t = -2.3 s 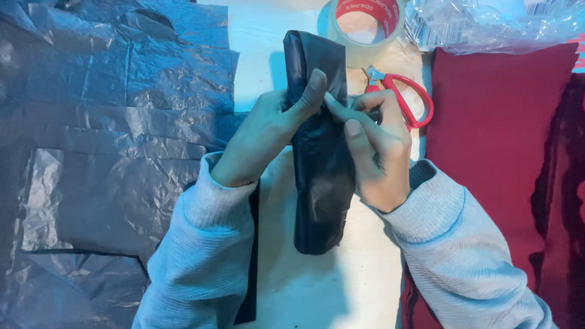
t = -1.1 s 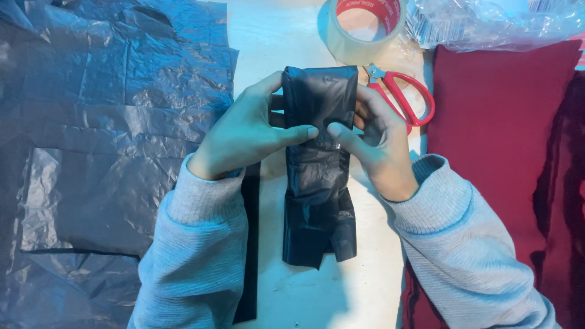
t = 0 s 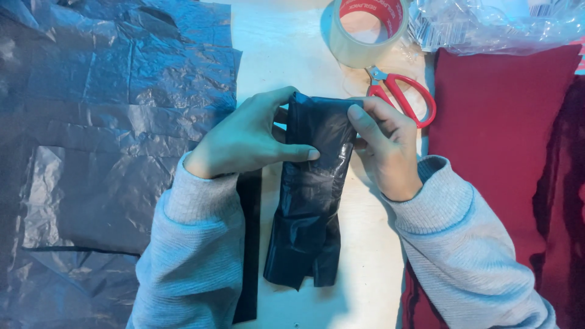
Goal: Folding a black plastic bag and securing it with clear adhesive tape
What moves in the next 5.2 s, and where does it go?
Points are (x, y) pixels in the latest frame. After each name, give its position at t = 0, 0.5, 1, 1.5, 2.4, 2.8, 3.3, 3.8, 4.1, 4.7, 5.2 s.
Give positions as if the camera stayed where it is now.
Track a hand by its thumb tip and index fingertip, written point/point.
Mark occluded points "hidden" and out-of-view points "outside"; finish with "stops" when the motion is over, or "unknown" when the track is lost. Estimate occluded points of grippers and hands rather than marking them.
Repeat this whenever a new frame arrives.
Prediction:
folded black plastic bag: (312, 188) (312, 188) (311, 170) (312, 168) (310, 171) (314, 174) (317, 182) (321, 183) stops
left hand: (321, 155)/(318, 118) (323, 161)/(320, 117) (312, 136)/(310, 97) (309, 140)/(301, 96) (298, 83)/(297, 73) (311, 106)/(305, 90) (318, 136)/(316, 85) (317, 145)/(319, 97) (312, 140)/(319, 94) (314, 151)/(322, 100) (292, 88)/(293, 78)
right hand: (354, 110)/(345, 122) (366, 101)/(341, 98) (325, 137)/(327, 99) (324, 138)/(328, 95) (321, 142)/(325, 99) (323, 140)/(328, 99) (325, 142)/(341, 91) (325, 131)/(327, 130) (321, 138)/(324, 126) (334, 138)/(324, 129) (331, 140)/(318, 135)

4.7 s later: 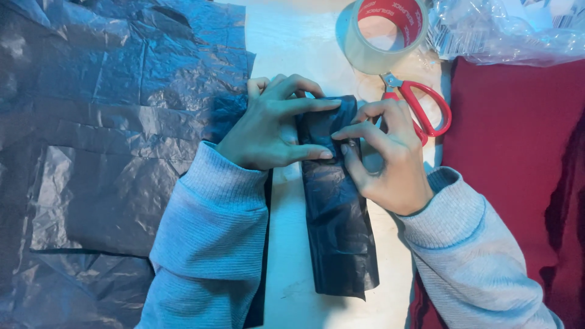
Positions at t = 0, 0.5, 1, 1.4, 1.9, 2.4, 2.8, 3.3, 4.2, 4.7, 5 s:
folded black plastic bag: (335, 195) (333, 195) (334, 196) (334, 197) (335, 197) (336, 199) (343, 208) stops
roll of clear tape: (386, 35) (386, 35) (386, 35) (386, 35) (386, 35) (379, 100) (353, 123) (354, 126) (354, 125) (355, 128) (355, 130)
left hand: (328, 159)/(338, 107) (308, 94)/(309, 84) (328, 143)/(330, 77) (329, 160)/(339, 107) (331, 162)/(339, 107) (328, 168)/(334, 99) (335, 189)/(347, 63) (367, 175)/(378, 90) (367, 177)/(381, 95) (366, 177)/(389, 99) (372, 187)/(388, 99)
right hand: (349, 146)/(340, 137) (346, 149)/(334, 143) (348, 144)/(336, 142) (346, 146)/(338, 132) (384, 85)/(392, 42) (369, 145)/(396, 131) (348, 164)/(363, 149) (368, 147)/(377, 139) (380, 139)/(381, 130) (400, 122)/(392, 127) (386, 128)/(385, 121)

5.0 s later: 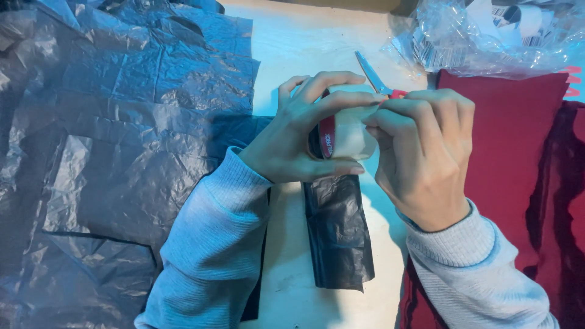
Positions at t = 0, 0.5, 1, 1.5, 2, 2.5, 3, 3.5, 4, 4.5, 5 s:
roll of clear tape: (347, 125) (347, 128) (349, 134) (351, 137) (346, 126) (343, 136) (344, 135) (346, 136) (344, 136) stops
red-handled scissors: (388, 92) (388, 92) (388, 92) (388, 92) (388, 92) (388, 92) (388, 92) (395, 103) (459, 104) (425, 115) (424, 112)
left hand: (362, 174)/(376, 97) (366, 155)/(379, 104) (369, 159)/(380, 118) (372, 161)/(381, 117) (363, 154)/(346, 87) (360, 153)/(359, 91) (360, 151)/(362, 79) (364, 158)/(368, 80) (363, 161)/(362, 78) (363, 164)/(363, 77) (361, 167)/(361, 78)
right hand: (373, 121)/(373, 115) (381, 122)/(371, 128) (394, 125)/(370, 135) (411, 106)/(380, 121) (405, 77)/(386, 81) (388, 57)/(367, 70) (414, 73)/(418, 75) (391, 124)/(398, 100) (453, 178)/(441, 78) (427, 173)/(392, 111) (431, 146)/(392, 106)

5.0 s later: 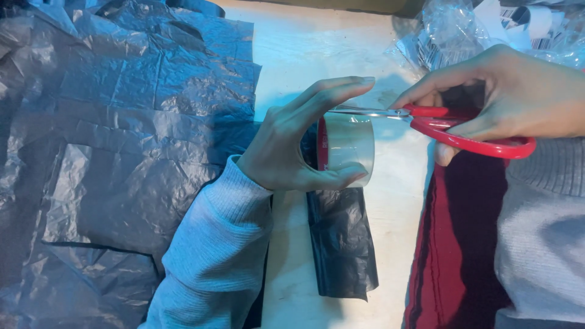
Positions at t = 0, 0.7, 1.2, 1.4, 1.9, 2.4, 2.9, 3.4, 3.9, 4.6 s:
roll of clear tape: (346, 148) (345, 148) (347, 147) (346, 148) (348, 152) (352, 155) (350, 155) (362, 151) (359, 35) (363, 32)
red-handled scissors: (431, 121) (446, 95) (401, 106) stops
cut strip of clear tape: (356, 97) (373, 56) (374, 54) (376, 55) (382, 56) (390, 58) (375, 50) hidden hidden (343, 72)
left hand: (366, 177)/(366, 87) (366, 175)/(353, 58) (369, 176)/(354, 55) (368, 176)/(355, 55) (369, 191)/(361, 62) (372, 198)/(372, 70) (374, 200)/(355, 54) (337, 131)/(299, 46) (338, 128)/(314, 54) (333, 130)/(335, 71)
right hand: (437, 153)/(397, 112) (438, 130)/(428, 84) (398, 102)/(398, 82) (356, 154)/(355, 102) (352, 123)/(356, 124) (369, 112)/(355, 110) (375, 163)/(397, 108) (382, 157)/(419, 108) (367, 63)/(361, 25) (343, 57)/(343, 71)

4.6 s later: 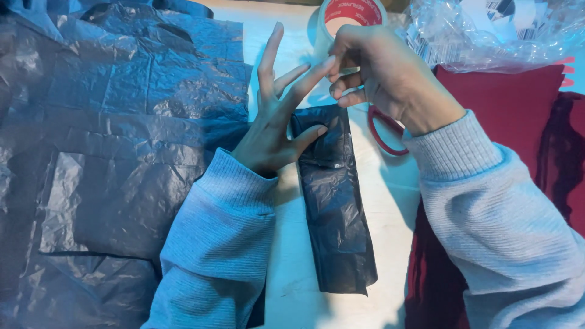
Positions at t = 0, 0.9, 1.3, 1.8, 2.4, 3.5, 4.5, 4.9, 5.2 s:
folded black plastic bag: (332, 198) (332, 193) (341, 167) (336, 167) (334, 183) (334, 160) stops
cut strip of clear tape: (335, 69) (386, 86) (426, 68) (404, 57) (412, 52) (415, 54) (349, 130) (332, 134) (331, 136)
left hand: (328, 127)/(327, 69) (326, 124)/(312, 55) (340, 113)/(304, 42) (330, 136)/(334, 97) (333, 144)/(326, 88) (324, 132)/(315, 80) (321, 130)/(332, 114) (312, 128)/(334, 115) (316, 127)/(335, 116)
right hand: (335, 55)/(335, 69) (329, 139)/(379, 97) (352, 120)/(418, 82) (346, 118)/(397, 74) (368, 98)/(407, 69) (348, 120)/(407, 68) (372, 122)/(364, 141) (350, 132)/(354, 143) (349, 132)/(354, 143)

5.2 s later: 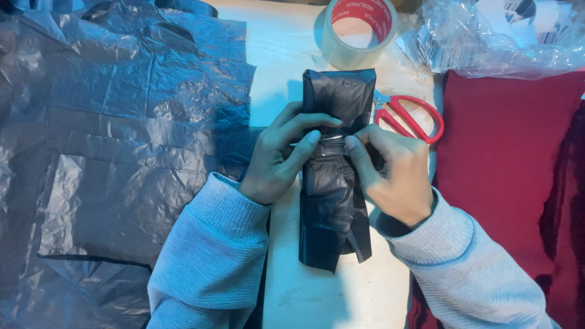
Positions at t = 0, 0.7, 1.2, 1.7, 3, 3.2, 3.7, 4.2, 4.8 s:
left hand: (316, 135)/(336, 123) (324, 140)/(335, 128) (326, 138)/(334, 129) (328, 142)/(335, 132) (327, 138)/(331, 128) (328, 138)/(331, 126) (323, 138)/(330, 132) (330, 147)/(331, 134) (327, 149)/(334, 128)
right hand: (351, 139)/(356, 151) (351, 141)/(355, 149) (350, 143)/(354, 153) (351, 144)/(358, 155) (368, 126)/(380, 130) (354, 136)/(384, 95) (350, 140)/(374, 93) (344, 147)/(373, 93) (354, 141)/(373, 91)

